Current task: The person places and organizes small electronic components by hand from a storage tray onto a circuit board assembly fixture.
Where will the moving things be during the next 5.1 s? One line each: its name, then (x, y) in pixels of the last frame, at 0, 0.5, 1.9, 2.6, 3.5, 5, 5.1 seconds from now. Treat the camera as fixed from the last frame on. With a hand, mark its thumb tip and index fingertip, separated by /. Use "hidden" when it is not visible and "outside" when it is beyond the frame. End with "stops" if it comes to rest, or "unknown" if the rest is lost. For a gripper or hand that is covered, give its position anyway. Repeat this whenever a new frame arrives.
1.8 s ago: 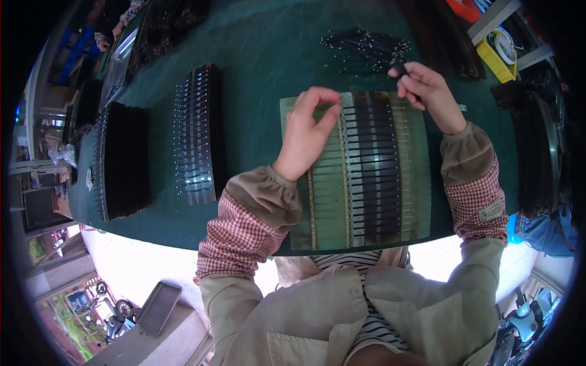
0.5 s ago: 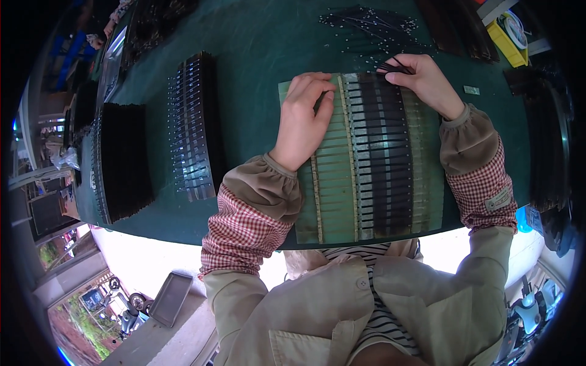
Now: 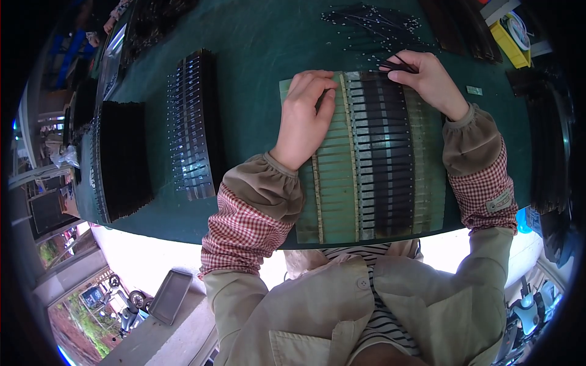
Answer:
green tape roll: hidden hidden (278, 235) (336, 264) (370, 261) stops
small bunch of black strip components: (399, 66) (396, 70) (404, 48) hidden hidden hidden hidden
right hand: (389, 75)/(383, 67) (387, 75)/(385, 67) (417, 59)/(411, 57) (403, 182)/(388, 182) (392, 41)/(390, 39) (398, 85)/(372, 71) (397, 89)/(371, 75)

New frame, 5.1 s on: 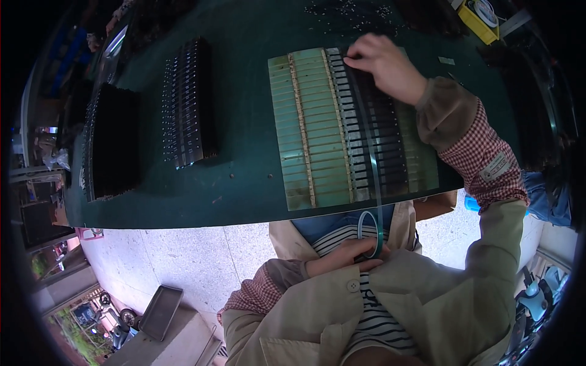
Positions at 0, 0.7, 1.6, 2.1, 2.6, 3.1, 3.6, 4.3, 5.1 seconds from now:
right hand: (375, 63)/(349, 52) (374, 78)/(347, 69) (380, 95)/(359, 83) (383, 111)/(357, 97) (389, 113)/(363, 99) (389, 137)/(360, 122) (393, 142)/(369, 125) (390, 170)/(368, 148) (395, 190)/(375, 165)

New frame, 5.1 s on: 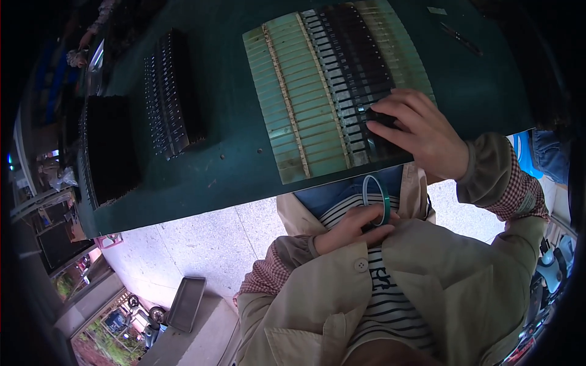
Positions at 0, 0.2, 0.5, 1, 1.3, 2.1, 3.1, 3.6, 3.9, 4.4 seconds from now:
green tape roll: (376, 200) (376, 199) (375, 199) (371, 190) (374, 194) (375, 200) (380, 204) (384, 205) (388, 194) (389, 194)
small black thread snips: (461, 39) (461, 39) (461, 39) (461, 39) (461, 39) (450, 112) (479, 88) (472, 76) stops
left hand: (390, 232)/(393, 218) (389, 233)/(393, 217) (389, 230)/(392, 215) (382, 210)/(384, 211) (372, 177)/(376, 200) (367, 180)/(370, 172) (387, 189)/(384, 187) (391, 196)/(390, 188) (400, 218)/(404, 205) (402, 224)/(406, 213)

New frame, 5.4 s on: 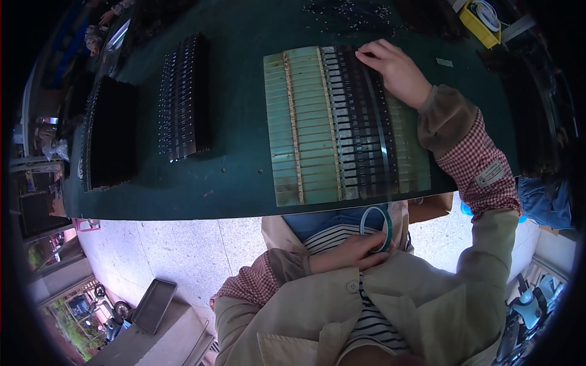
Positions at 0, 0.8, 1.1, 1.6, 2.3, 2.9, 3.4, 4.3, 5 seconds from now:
right hand: (383, 64)/(360, 55) (392, 84)/(365, 68) (388, 83)/(369, 69) (379, 81)/(376, 77) (399, 90)/(373, 81) (398, 113)/(376, 99) (396, 122)/(377, 113) (377, 116)/(389, 112) (392, 132)/(380, 122)

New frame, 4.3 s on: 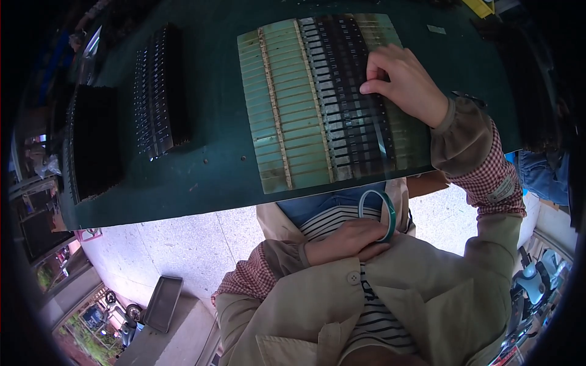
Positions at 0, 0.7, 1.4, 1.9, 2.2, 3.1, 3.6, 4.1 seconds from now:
right hand: (366, 85)/(378, 80) (383, 101)/(368, 92) (396, 108)/(372, 89) (399, 115)/(373, 95) (403, 117)/(375, 96) (400, 159)/(376, 125) (399, 173)/(379, 142) (401, 170)/(384, 151)

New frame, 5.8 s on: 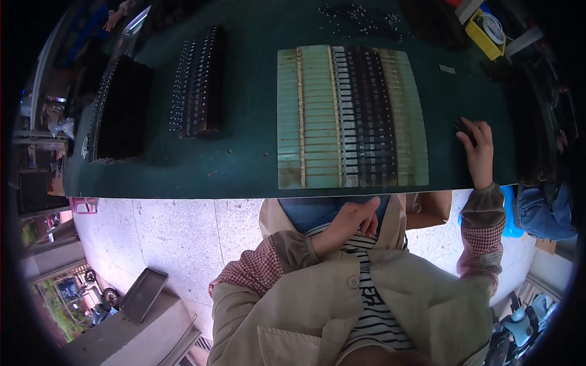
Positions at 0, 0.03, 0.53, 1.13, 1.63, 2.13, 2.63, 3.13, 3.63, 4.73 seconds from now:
green tape roll: (368, 222) (369, 223) (377, 222) (381, 231) (283, 218) (277, 209) (272, 205) stops
small black thread snips: (466, 133) (467, 130) (453, 152) (453, 152) (453, 152) (453, 152) (453, 152) hidden hidden hidden
row of black strip components: (372, 113) (372, 113) (372, 113) (372, 113) (372, 113) (372, 113) (372, 113) (371, 114) (381, 100) (181, 76)
left hand: (376, 203)/(372, 227) (375, 205)/(372, 227) (377, 205)/(383, 200) (379, 208)/(381, 210) (278, 203)/(280, 207) (264, 194)/(268, 196) (252, 213)/(244, 207) (376, 222)/(391, 200) (376, 226)/(391, 204) (187, 132)/(187, 123)
right hand: (466, 131)/(467, 116) (465, 131)/(466, 117) (446, 156)/(449, 143) (414, 197)/(400, 180) (412, 189)/(404, 175) (400, 212)/(385, 196) (424, 86)/(414, 64) (360, 47)/(347, 35) (365, 16)/(358, 17) (430, 16)/(416, 11)

